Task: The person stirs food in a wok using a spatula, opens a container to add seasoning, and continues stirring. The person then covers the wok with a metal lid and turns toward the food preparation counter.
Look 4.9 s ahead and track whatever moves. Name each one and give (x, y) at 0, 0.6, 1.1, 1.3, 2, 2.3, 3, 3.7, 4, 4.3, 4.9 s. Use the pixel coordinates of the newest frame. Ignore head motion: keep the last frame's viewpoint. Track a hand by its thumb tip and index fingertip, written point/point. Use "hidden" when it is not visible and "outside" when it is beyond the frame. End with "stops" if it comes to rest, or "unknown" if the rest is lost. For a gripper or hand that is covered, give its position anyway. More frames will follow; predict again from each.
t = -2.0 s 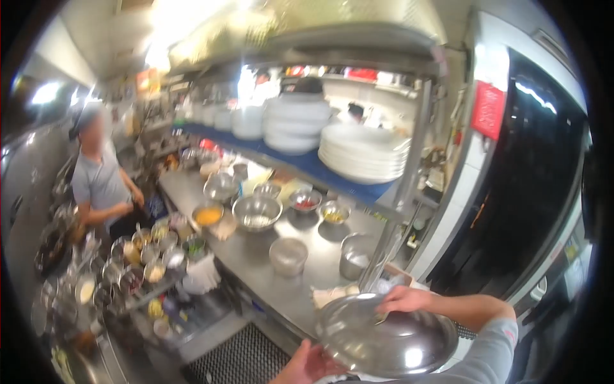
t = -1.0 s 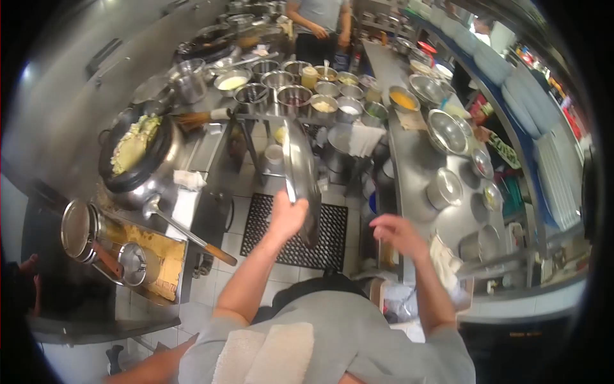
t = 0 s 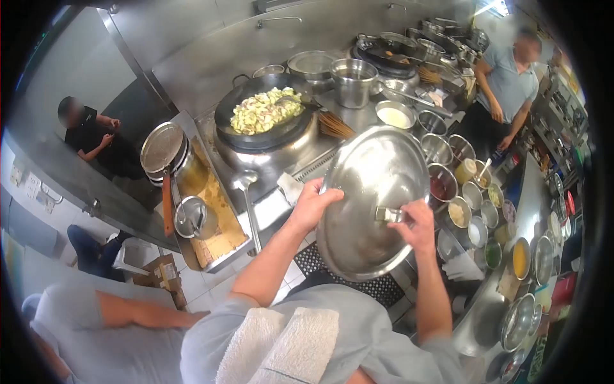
round steel wok lid: (374, 203) (374, 78) (352, 73) stops
metal spatula with black handle: (298, 100) (298, 100) (298, 100) (298, 100) (298, 100) (298, 100) (298, 100) (298, 100) (292, 89) (290, 94) (285, 106)
folded white cloth: (291, 187) (291, 187) (291, 187) (291, 187) (291, 187) (291, 187) (291, 187) (287, 185) (295, 186) (272, 156) (279, 137)
left hand: (339, 193)/(344, 189) (295, 199)/(298, 204) (307, 192)/(304, 192) (308, 183)/(305, 183) (387, 176)/(385, 187) (438, 252)/(442, 252) (432, 245)/(429, 242) (295, 183)/(270, 183) (298, 182)/(284, 181) (264, 149)/(275, 147) (283, 133)/(285, 132)
right hand: (388, 226)/(403, 213) (370, 60)/(382, 61) (343, 60)/(350, 58) (343, 63)/(350, 60) (426, 253)/(428, 260) (458, 273)/(455, 268) (438, 274)/(442, 266) (307, 83)/(302, 77) (288, 86)/(290, 89) (289, 91)/(283, 90) (301, 103)/(293, 101)

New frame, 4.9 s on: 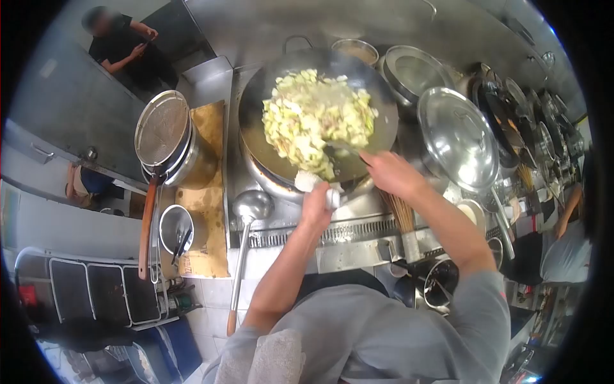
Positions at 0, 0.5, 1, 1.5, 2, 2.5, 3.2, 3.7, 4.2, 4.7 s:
large black wok with vegetables and meat: (318, 117) (323, 140) (320, 144) (320, 136) (317, 118) stops
metal spatula with black handle: (347, 150) (350, 164) (358, 170) (367, 157) (383, 104) (358, 82) (327, 85) (348, 80) (359, 82) (368, 108)
folded white cloth: (317, 187) (311, 224) (305, 221) (306, 207) (304, 231) (276, 250) (283, 250) (283, 244) (287, 248) (306, 193)
left hand: (325, 185)/(329, 183) (315, 217)/(318, 209) (315, 212)/(321, 207) (315, 201)/(323, 198) (300, 218)/(315, 218) (273, 245)/(285, 242) (283, 249)/(294, 245) (280, 243)/(296, 235) (285, 243)/(299, 240) (312, 182)/(319, 184)
right hand: (372, 168)/(363, 153) (376, 187)/(368, 171) (392, 200)/(383, 179) (397, 188)/(394, 169) (389, 112)/(392, 107) (373, 94)/(373, 86) (339, 91)/(341, 87) (368, 89)/(367, 81) (381, 95)/(381, 93) (396, 125)/(392, 112)

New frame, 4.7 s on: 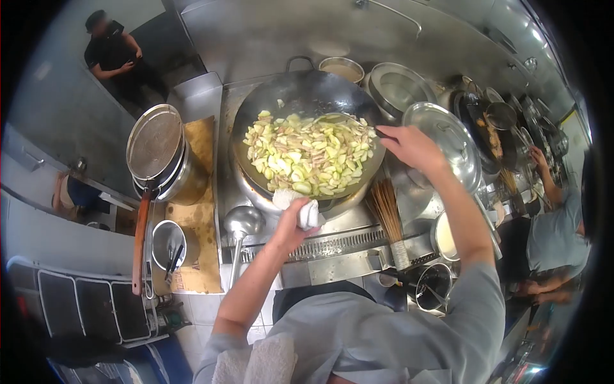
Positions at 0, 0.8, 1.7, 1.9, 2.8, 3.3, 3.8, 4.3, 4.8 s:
large black wok with vegetables and meat: (308, 135) (313, 172) (310, 147) (310, 162) (306, 141) stops
metal spatula with black handle: (357, 126) (337, 156) (339, 176) (341, 161) (358, 149) (355, 143) (344, 133) (291, 105) (281, 161)
folded white cloth: (298, 207) (312, 253) (303, 216) (309, 250) (277, 274) (272, 275) (270, 287) (272, 287) (263, 282)
left hand: (305, 197)/(310, 199) (316, 243)/(321, 239) (310, 215)/(317, 210) (318, 245)/(318, 234) (282, 271)/(284, 261) (275, 269)/(281, 264) (271, 282)/(273, 276) (279, 284)/(280, 278) (267, 281)/(271, 272)
right hand: (383, 141)/(380, 129) (358, 182)/(356, 169) (367, 191)/(361, 182) (365, 182)/(361, 171) (377, 162)/(369, 148) (360, 148)/(359, 149) (345, 134)/(344, 136) (308, 113)/(305, 103) (324, 166)/(293, 158)

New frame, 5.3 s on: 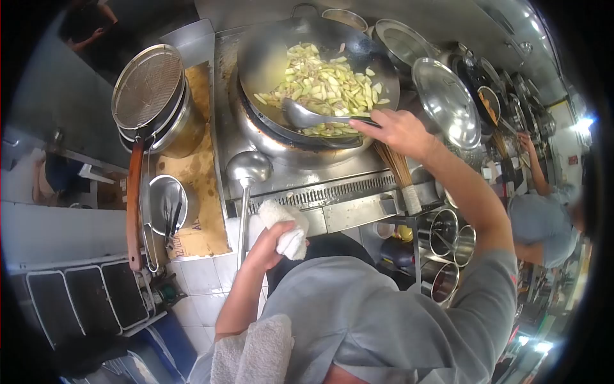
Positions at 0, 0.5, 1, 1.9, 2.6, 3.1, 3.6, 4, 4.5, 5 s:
large black wok with vegetables and meat: (319, 81) (319, 81) (323, 80) (337, 74) stops
metal spatula with black handle: (329, 118) (386, 112) (394, 113) stops
folded white cloth: (285, 227) (305, 211) (324, 146) (331, 137) stops
left hand: (288, 223)/(299, 223) (304, 198)/(317, 203) (330, 132)/(335, 133) (338, 126)/(338, 126) stops
right hand: (384, 128)/(354, 120) (414, 134)/(404, 116) (398, 230)/(391, 226) (380, 207)/(377, 207) (376, 208)/(373, 208) stops

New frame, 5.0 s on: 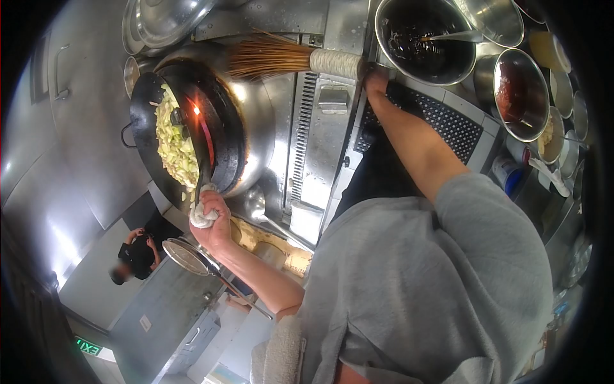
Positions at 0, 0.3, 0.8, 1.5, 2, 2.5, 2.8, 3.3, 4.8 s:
large black wok with vegetables and meat: (167, 141) (168, 140) (178, 143) stops
metal spatula with black handle: (177, 117) (177, 117) (184, 124) (165, 100) (171, 118) (176, 91) (138, 102) (162, 97) (165, 166)
folded white cloth: (202, 209) (203, 210) (212, 211) (299, 215) (296, 205) (296, 206) (297, 206) (293, 212) (298, 209)
left hand: (191, 205)/(197, 192) (191, 206)/(198, 192) (199, 208)/(202, 196) (307, 219)/(292, 217) (307, 210)/(276, 214) (310, 208)/(275, 215) (313, 209)/(275, 218) (307, 219)/(271, 224) (291, 240)/(264, 245)
right hand: (365, 67)/(366, 68) (379, 99)/(380, 98) (169, 148)/(157, 140) (130, 171)/(129, 159) (151, 144)/(151, 137) (155, 125)/(163, 121) (123, 127)/(126, 120) (140, 135)/(147, 127) (142, 196)/(147, 196)

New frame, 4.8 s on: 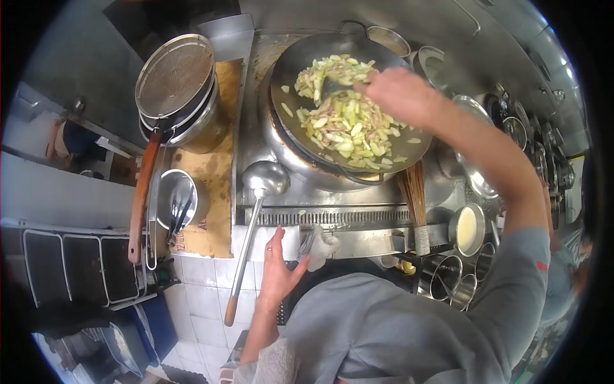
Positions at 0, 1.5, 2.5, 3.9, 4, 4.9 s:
metal spatula with black handle: (342, 87) (389, 120) (416, 152) (433, 158) (424, 144) (434, 140)
left hand: (306, 258)/(278, 227) (280, 236)/(286, 223) (315, 244)/(320, 236) (344, 247)/(350, 239) (350, 248)/(357, 241) (345, 246)/(352, 239)
right hand: (383, 95)/(364, 87) (438, 149)/(414, 129) (455, 191)/(444, 174) (461, 182)/(452, 165) (450, 170)/(442, 151) (462, 163)/(455, 148)

